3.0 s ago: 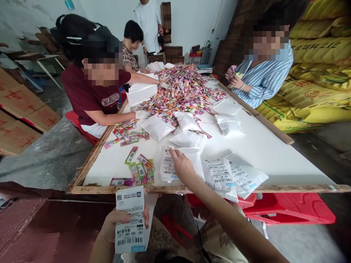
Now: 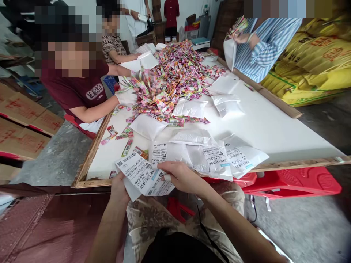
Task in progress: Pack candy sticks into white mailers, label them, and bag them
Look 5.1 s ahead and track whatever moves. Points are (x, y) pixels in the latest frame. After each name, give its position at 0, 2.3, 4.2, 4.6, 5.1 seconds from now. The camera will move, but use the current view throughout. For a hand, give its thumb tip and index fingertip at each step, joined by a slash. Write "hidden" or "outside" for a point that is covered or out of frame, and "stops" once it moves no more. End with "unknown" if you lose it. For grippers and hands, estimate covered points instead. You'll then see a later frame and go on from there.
stack of shipping labels: (140, 175) hidden (157, 207) (160, 236) (173, 200)
right hand: (170, 175)/(156, 172) (172, 208)/(174, 162) (181, 221)/(171, 195) outside/(199, 228) (199, 224)/(186, 228)

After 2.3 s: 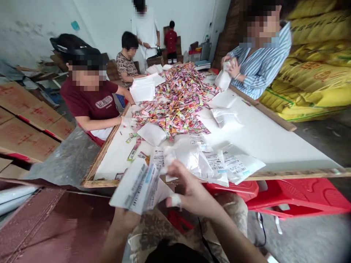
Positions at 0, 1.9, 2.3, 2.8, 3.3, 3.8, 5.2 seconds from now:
stack of shipping labels: hidden (160, 198) (162, 223) (174, 194) (171, 178) (168, 164) (157, 184)
white mailer: (229, 121) (229, 121) (229, 121) (229, 121) (228, 117) (217, 153) (208, 161)
right hand: (173, 193)/(176, 158) (179, 208)/(172, 189) (218, 262)/(196, 224) (195, 211)/(184, 214) (225, 117)/(226, 112) (237, 176)/(229, 159) (212, 155)/(210, 143)

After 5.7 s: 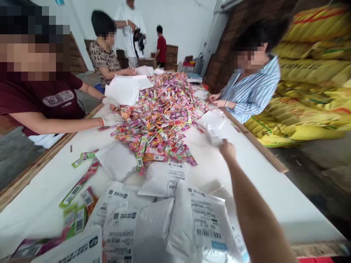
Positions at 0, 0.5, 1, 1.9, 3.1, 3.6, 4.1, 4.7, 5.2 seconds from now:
white mailer: (117, 161) (117, 161) (117, 161) (117, 161) (106, 161) (83, 194) outside (74, 230) (50, 262)
white mailer: (216, 134) (158, 232) (158, 229) stops
right hand: (221, 142)/(221, 140) outside/(173, 252) unknown

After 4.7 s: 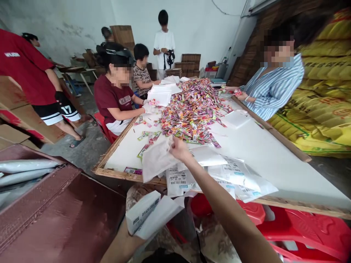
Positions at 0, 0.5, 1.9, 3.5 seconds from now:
stack of shipping labels: (148, 213) (148, 201) (176, 231) (122, 147)
left hand: (154, 224)/(152, 199) (151, 211)/(149, 191) (169, 231)/(173, 214) (118, 153)/(114, 145)
right hand: (170, 149)/(171, 138) (160, 179)/(157, 176) (231, 260)/(225, 252) (216, 203)/(208, 193)

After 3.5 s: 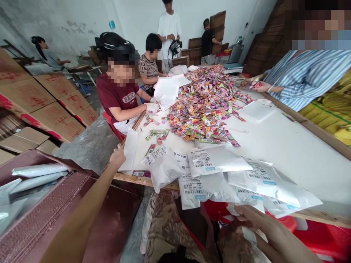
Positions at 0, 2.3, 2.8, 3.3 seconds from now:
maroon fabric bin: (55, 208) (18, 233) outside (8, 232)
right hand: (245, 229)/(232, 212) (61, 167)/(69, 168) (65, 167)/(75, 165) (70, 165)/(77, 162)

